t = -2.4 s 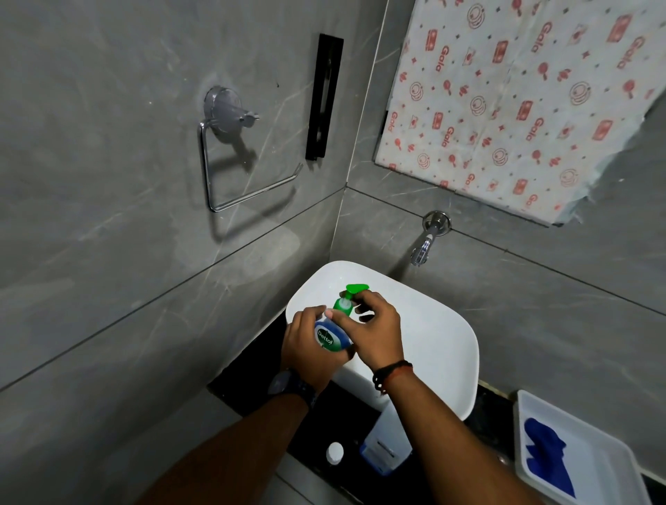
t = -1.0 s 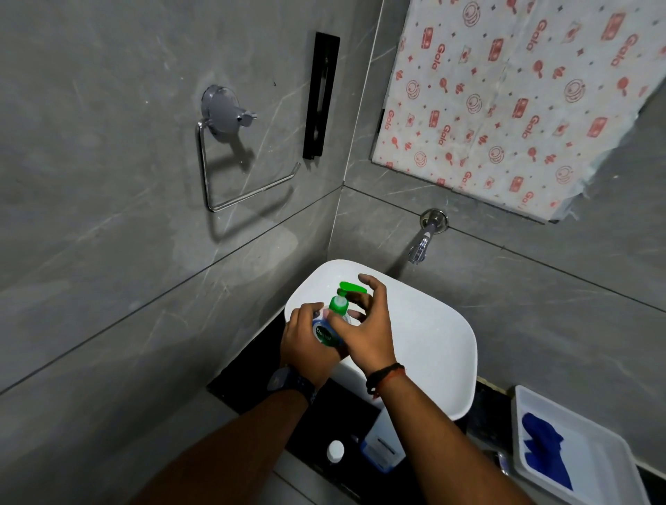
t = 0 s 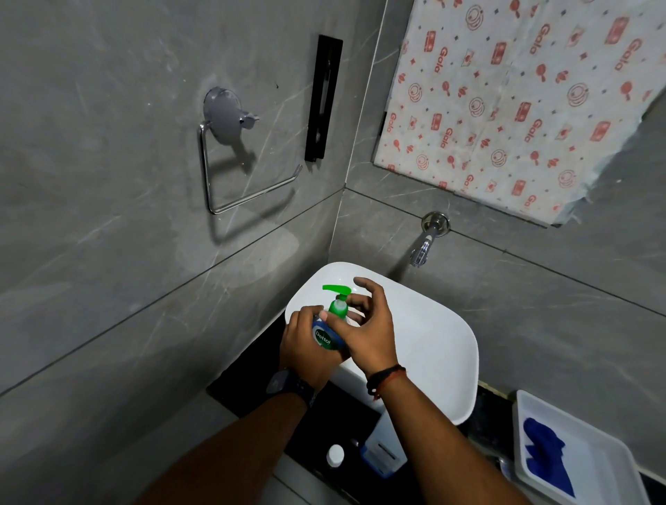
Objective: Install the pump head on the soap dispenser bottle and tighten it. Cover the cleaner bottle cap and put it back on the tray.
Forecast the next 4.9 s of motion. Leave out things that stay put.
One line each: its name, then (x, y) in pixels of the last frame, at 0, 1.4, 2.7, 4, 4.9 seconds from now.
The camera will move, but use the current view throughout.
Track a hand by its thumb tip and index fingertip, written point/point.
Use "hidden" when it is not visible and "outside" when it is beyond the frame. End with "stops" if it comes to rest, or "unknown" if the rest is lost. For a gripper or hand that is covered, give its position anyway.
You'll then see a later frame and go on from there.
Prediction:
blue soap dispenser bottle: (328, 332) (303, 338) (253, 365) (257, 370) (257, 370)
green pump head: (339, 294) (302, 304) (256, 342) stops
translucent cleaner bottle: (385, 446) (385, 446) (385, 446) (398, 443) (432, 447)
small white bottle cap: (335, 455) (335, 455) hidden (383, 398) (451, 417)
left hand: (349, 340)/(325, 311) (330, 347)/(297, 315) (290, 358)/(251, 334) (384, 402)/(375, 387) (434, 421)/(446, 387)
right hand: (324, 315)/(350, 285) (307, 300)/(304, 295) (304, 383)/(313, 359) (379, 464)/(405, 426) (407, 452)/(430, 414)

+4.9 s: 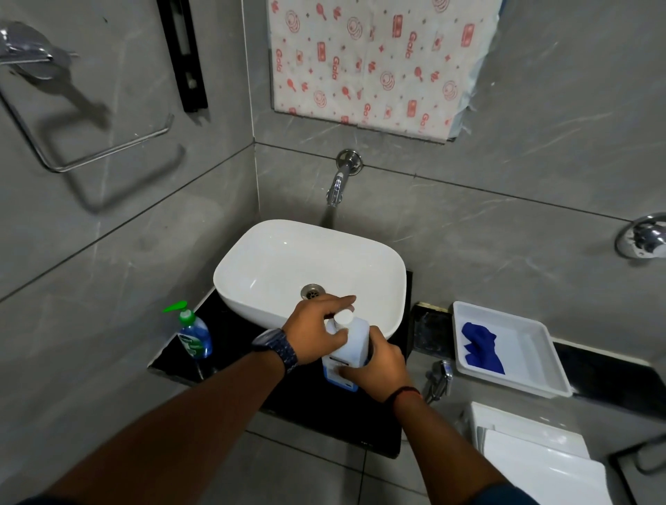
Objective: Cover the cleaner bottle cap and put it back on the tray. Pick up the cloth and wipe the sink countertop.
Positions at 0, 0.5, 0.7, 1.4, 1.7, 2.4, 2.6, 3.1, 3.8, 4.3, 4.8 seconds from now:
translucent cleaner bottle: (347, 353) (350, 347) (345, 346) (342, 347) (338, 351) (406, 295) (451, 289) (541, 313) (533, 324) stops
small white bottle cap: (343, 318) (354, 314) (347, 313) (341, 314) (338, 315) (426, 260) (476, 259) (561, 291) (548, 307) stops
blue cloth: (482, 347) (482, 347) (482, 347) (482, 347) (482, 347) (482, 347) (482, 347) (482, 347) (482, 347) (477, 348) (495, 332)
left hand: (348, 331)/(355, 301) (331, 308)/(335, 296) (364, 334)/(353, 306) (353, 329)/(345, 307) (350, 330)/(347, 314) (405, 327)/(396, 293) (452, 322)/(443, 287) (508, 322)/(490, 287) (478, 345)/(466, 305) (470, 333)/(464, 306) (467, 328)/(464, 303)
right hand: (333, 366)/(355, 331) (338, 364)/(360, 327) (331, 363)/(353, 327) (331, 366)/(348, 325) (331, 370)/(344, 327) (400, 306)/(420, 278) (444, 284)/(473, 267) (533, 309)/(560, 298) (524, 323)/(554, 319) (471, 347)/(473, 334) (495, 335)/(498, 318)

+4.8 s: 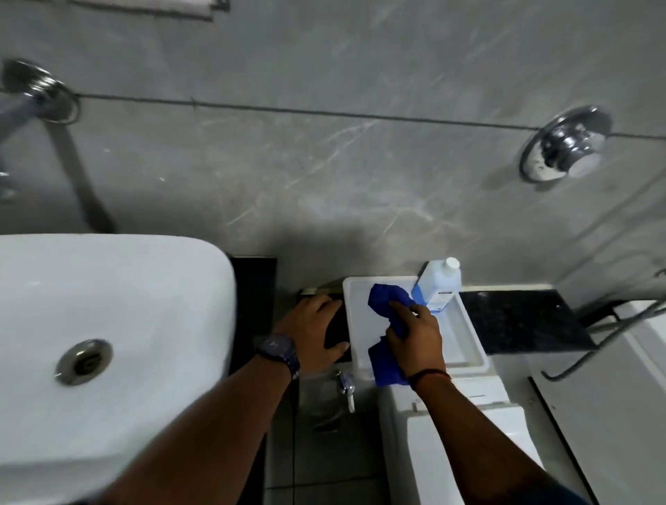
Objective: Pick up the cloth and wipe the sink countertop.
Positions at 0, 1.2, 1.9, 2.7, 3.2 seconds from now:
blue cloth: (389, 331) outside outside outside outside
left hand: (346, 349)/(338, 304) outside outside outside outside
right hand: (389, 335)/(391, 307) outside/(131, 495) outside/(156, 496) outside/(158, 481) outside

